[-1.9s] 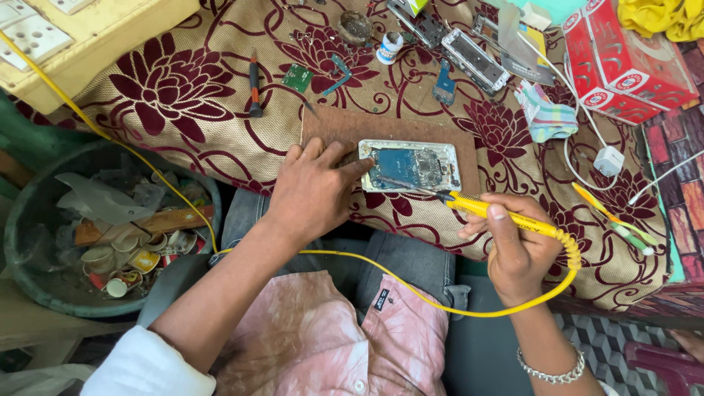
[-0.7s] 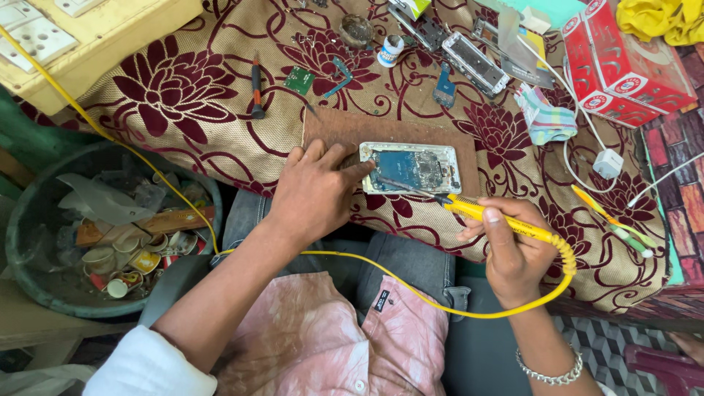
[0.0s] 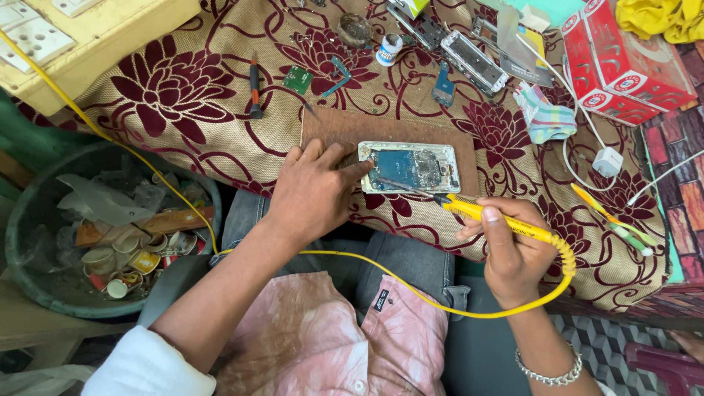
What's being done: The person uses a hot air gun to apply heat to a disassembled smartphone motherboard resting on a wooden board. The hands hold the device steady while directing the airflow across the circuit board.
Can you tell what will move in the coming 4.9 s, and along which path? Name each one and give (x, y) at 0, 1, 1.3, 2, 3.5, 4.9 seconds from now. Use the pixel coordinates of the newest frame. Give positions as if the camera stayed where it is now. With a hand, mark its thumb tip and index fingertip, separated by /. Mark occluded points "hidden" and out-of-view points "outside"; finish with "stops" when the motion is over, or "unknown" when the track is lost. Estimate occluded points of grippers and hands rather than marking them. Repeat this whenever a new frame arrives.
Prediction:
left hand: (346, 190)/(368, 164) (346, 191)/(367, 165) (346, 189)/(368, 165) (346, 191)/(368, 163) (345, 192)/(367, 165) (363, 200)/(367, 164)
right hand: (492, 210)/(484, 205) (489, 213)/(482, 207) (486, 212)/(479, 205) (491, 214)/(485, 208) (486, 218)/(480, 212) (473, 223)/(468, 213)

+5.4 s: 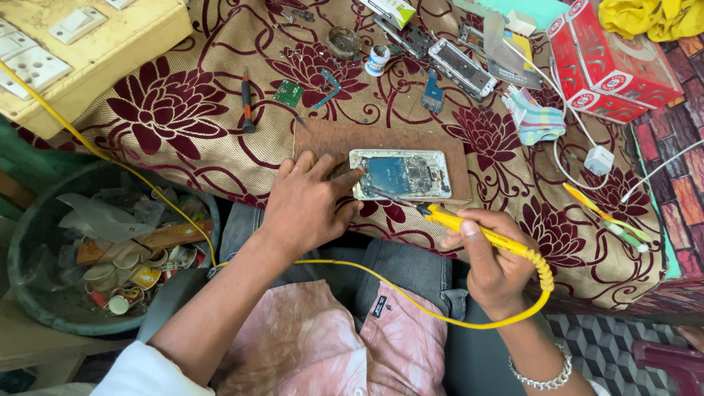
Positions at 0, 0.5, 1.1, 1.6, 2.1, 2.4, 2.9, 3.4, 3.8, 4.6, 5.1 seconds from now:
right hand: (469, 224)/(463, 216) (467, 223)/(462, 213) (474, 221)/(468, 214) (474, 220)/(468, 212) (476, 215)/(470, 208) (479, 212)/(468, 206) (481, 212)/(471, 207) (480, 211)/(469, 205) (483, 212)/(473, 206) (475, 216)/(468, 209) (476, 215)/(469, 207)

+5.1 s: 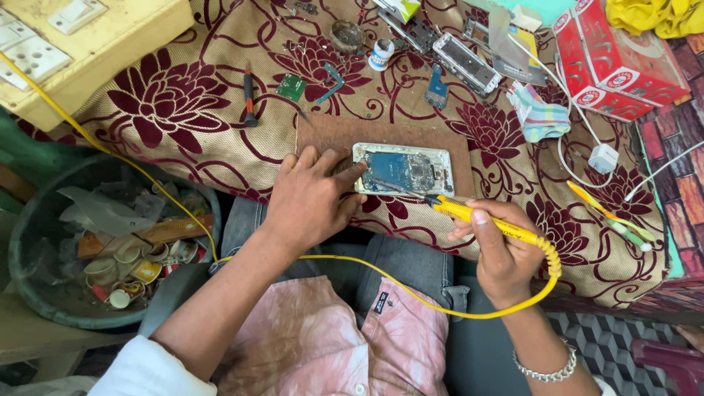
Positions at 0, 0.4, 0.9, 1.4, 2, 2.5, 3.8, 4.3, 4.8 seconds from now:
right hand: (480, 214)/(473, 206) (477, 217)/(469, 210) (469, 223)/(463, 212) (473, 218)/(466, 210) stops

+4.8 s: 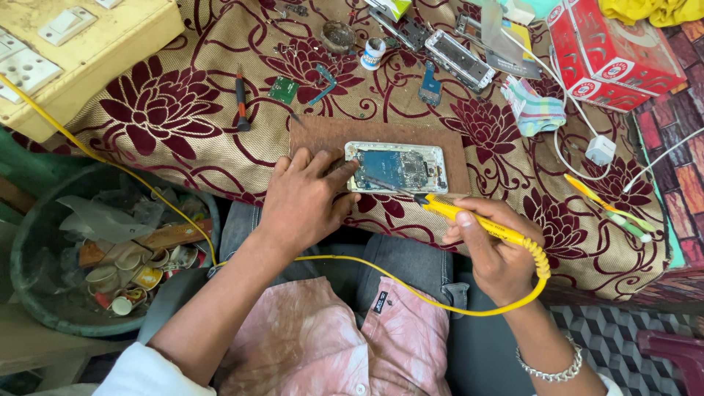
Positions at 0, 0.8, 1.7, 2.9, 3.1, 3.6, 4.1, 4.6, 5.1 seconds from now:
right hand: (466, 215)/(460, 203) (464, 215)/(458, 206) (465, 214)/(461, 207) (463, 216)/(459, 208) (469, 210)/(460, 203) (471, 211)/(463, 206) (477, 211)/(468, 206) (474, 214)/(468, 209) (479, 208)/(469, 204)

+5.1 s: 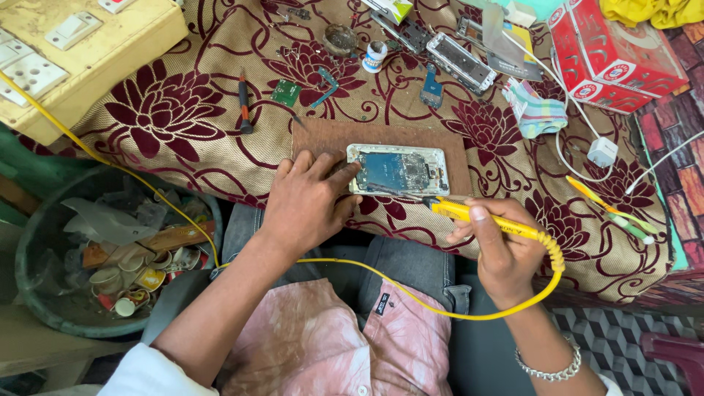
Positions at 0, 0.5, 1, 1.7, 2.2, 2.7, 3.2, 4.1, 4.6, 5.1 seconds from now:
right hand: (480, 211)/(470, 207) (484, 205)/(474, 203) (486, 201)/(474, 198) (483, 200)/(472, 199) (487, 200)/(476, 200) (486, 201)/(474, 202) (490, 201)/(478, 200) (488, 198)/(473, 197) (479, 205)/(469, 202) (485, 204)/(473, 202)

